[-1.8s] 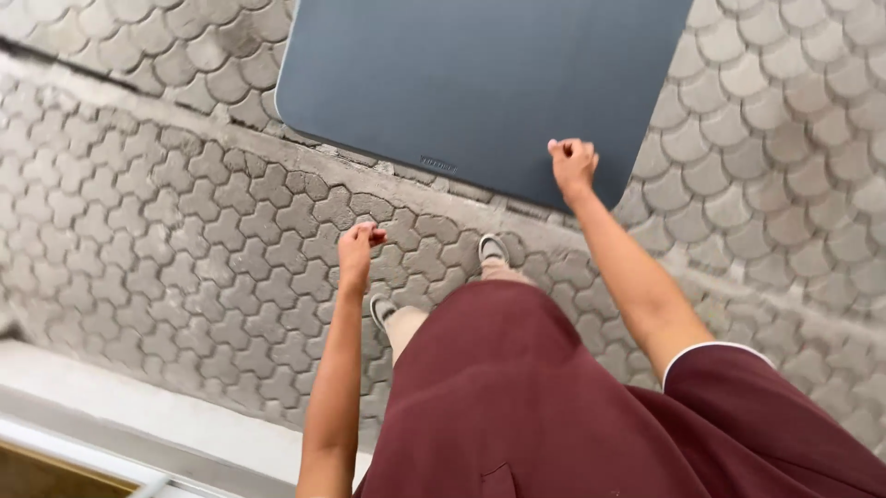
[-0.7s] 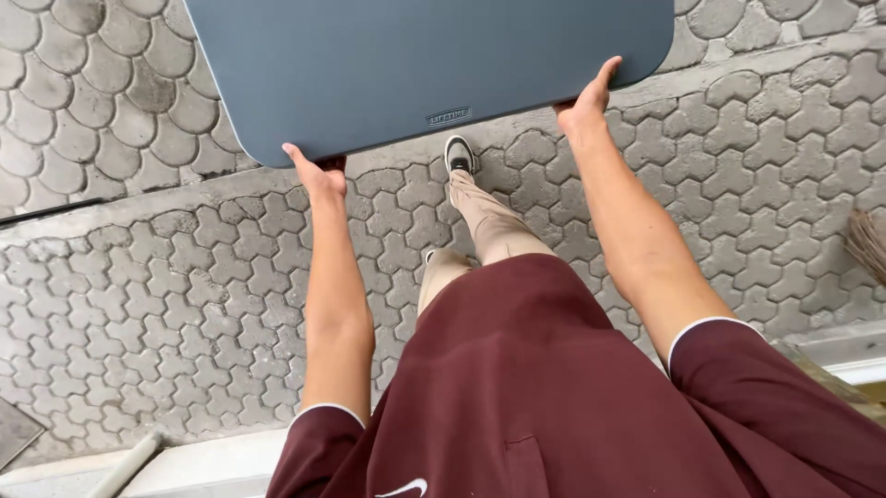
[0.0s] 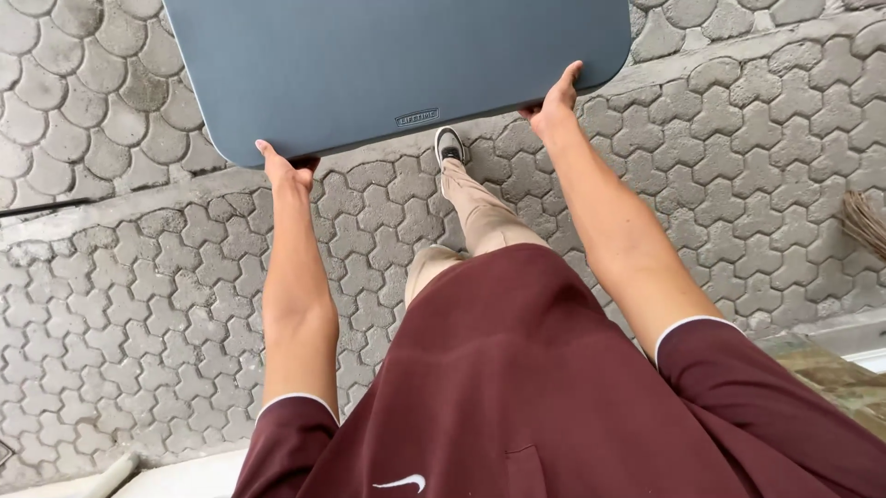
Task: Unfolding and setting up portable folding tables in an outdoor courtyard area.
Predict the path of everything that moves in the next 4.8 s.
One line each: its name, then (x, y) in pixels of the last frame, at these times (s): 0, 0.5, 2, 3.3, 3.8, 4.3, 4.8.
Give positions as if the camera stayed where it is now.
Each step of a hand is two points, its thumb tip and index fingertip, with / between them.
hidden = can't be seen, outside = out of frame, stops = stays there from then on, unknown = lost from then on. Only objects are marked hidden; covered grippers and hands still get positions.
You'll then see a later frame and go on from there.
blue-gray folding table: (399, 58) (408, 113) outside hidden hidden hidden hidden
left hand: (254, 143)/(278, 141) (262, 176)/(283, 171) (622, 127)/(616, 121) outside outside outside outside
right hand: (585, 63)/(549, 71) (586, 99)/(553, 105) (751, 147)/(735, 144) outside outside outside outside

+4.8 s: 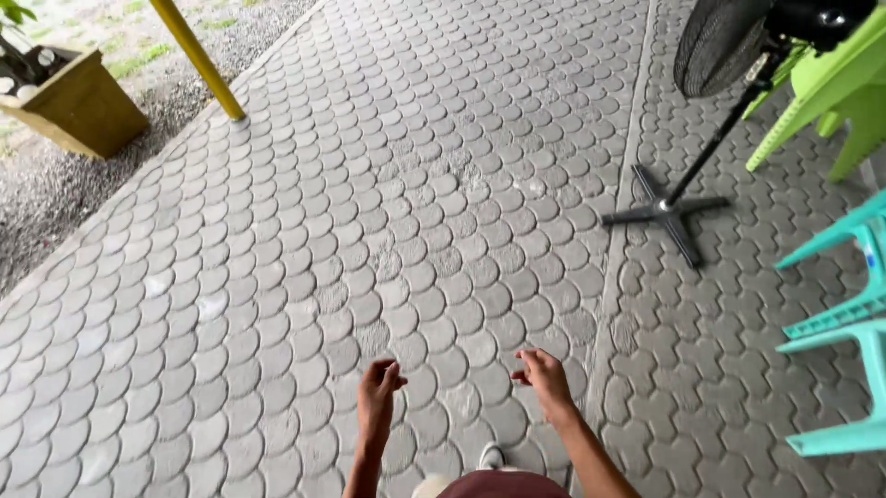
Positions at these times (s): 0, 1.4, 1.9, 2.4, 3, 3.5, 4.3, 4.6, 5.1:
left hand: (394, 368)/(399, 364) outside outside outside outside outside outside outside outside
right hand: (526, 354)/(516, 358) outside/(501, 4) outside outside outside outside outside outside outside

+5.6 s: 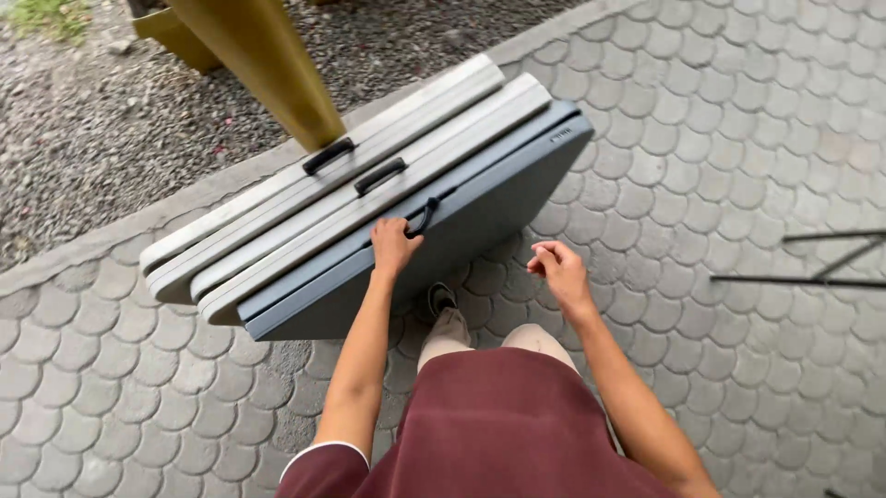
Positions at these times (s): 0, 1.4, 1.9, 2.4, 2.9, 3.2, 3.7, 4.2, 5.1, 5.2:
blue-gray folding table: (429, 232) (465, 280) (478, 300) (463, 277) (463, 281) (474, 327) outside outside outside outside
left hand: (421, 240)/(408, 234) (462, 297)/(441, 281) (467, 310)/(448, 295) (447, 278)/(440, 273) (449, 285)/(448, 289) (441, 325)/(448, 336) outside outside outside outside
right hand: (541, 252)/(533, 250) (473, 281)/(459, 273) (472, 281)/(466, 274) (458, 278)/(460, 271) (446, 279)/(467, 289) (440, 335)/(475, 334) outside outside outside outside

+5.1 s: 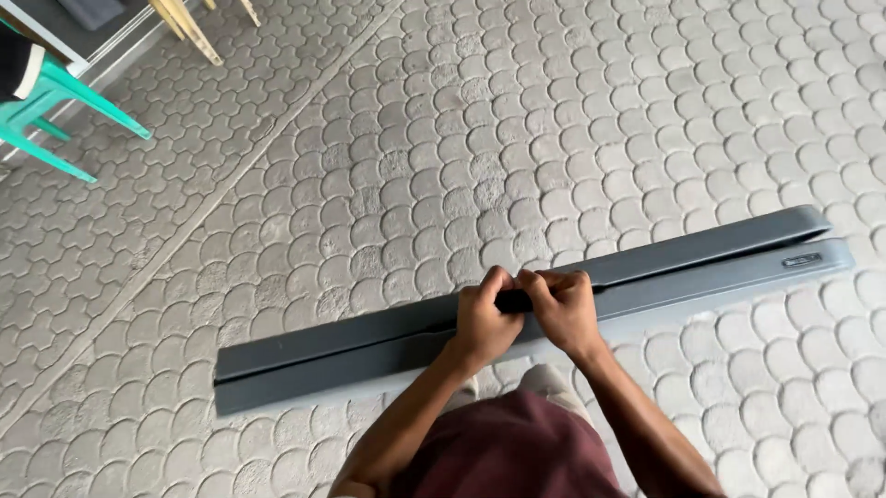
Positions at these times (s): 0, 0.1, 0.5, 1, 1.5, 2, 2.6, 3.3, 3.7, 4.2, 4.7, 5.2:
blue-gray folding table: (526, 313) (533, 266) (565, 108) outside outside outside outside outside outside outside outside outside
left hand: (520, 288)/(507, 300) (532, 249)/(523, 254) (571, 103)/(567, 100) outside outside outside outside outside outside outside outside outside
right hand: (524, 267)/(547, 317) (536, 221)/(559, 264) (580, 68)/(606, 87) outside outside outside outside outside outside outside outside outside

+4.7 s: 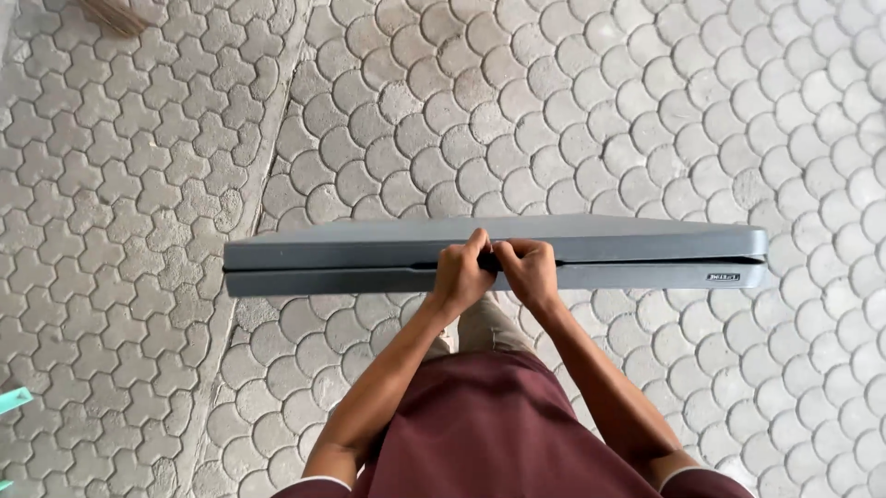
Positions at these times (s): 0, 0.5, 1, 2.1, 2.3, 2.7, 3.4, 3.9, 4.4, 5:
blue-gray folding table: (494, 255) (499, 116) (487, 107) (498, 136) (495, 140) (501, 135) (507, 137) (493, 120) (497, 96) (562, 97)
left hand: (498, 254)/(483, 256) (494, 136)/(487, 131) (471, 113)/(442, 85) (424, 161)/(413, 122) (425, 158)/(412, 121) (422, 159)/(411, 123) (533, 143)/(530, 110) (560, 124)/(539, 107) (578, 104)/(546, 92) (663, 119)/(621, 124)
right hand: (494, 244)/(505, 274) (500, 121)/(513, 131) (509, 91)/(516, 108) (511, 133)/(518, 111) (508, 133)/(515, 112) (518, 135)/(525, 117) (575, 169)/(579, 132) (641, 132)/(638, 108) (643, 115)/(635, 82) (695, 115)/(648, 87)

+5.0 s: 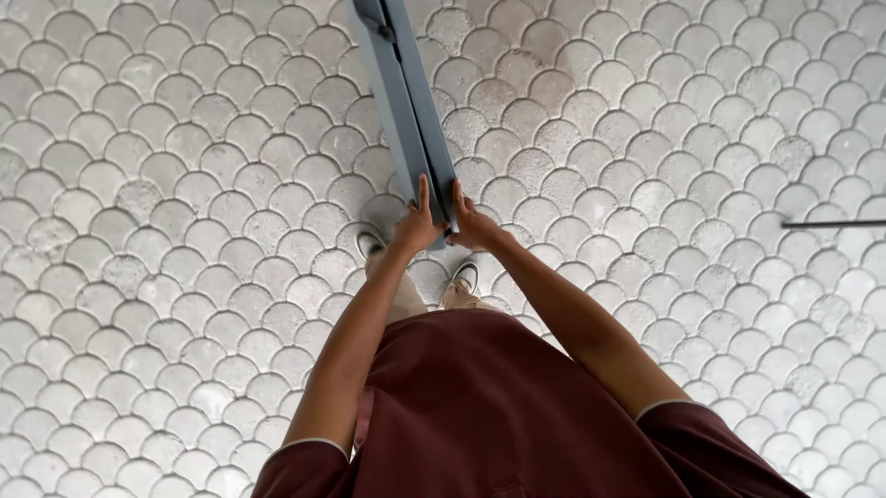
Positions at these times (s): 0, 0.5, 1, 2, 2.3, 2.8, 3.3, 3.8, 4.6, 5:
blue-gray folding table: (404, 90) (413, 119) (399, 146) (385, 131) (382, 124) (359, 134) (366, 145) (350, 128) (362, 106) (377, 84)
left hand: (447, 221)/(421, 178) (451, 234)/(431, 187) (435, 245)/(407, 201) (411, 239)/(393, 207) (394, 223)/(380, 185) (373, 220)/(352, 183) (380, 242)/(344, 216) (286, 246)/(262, 212) (286, 253)/(246, 230) (339, 248)/(298, 234)
right hand: (448, 239)/(455, 180) (458, 235)/(465, 181) (430, 236)/(443, 187) (417, 230)/(427, 175) (404, 212)/(418, 156) (374, 214)/(396, 164) (381, 235)/(396, 189) (440, 231)/(449, 182) (512, 203)/(532, 155) (521, 209)/(539, 163)

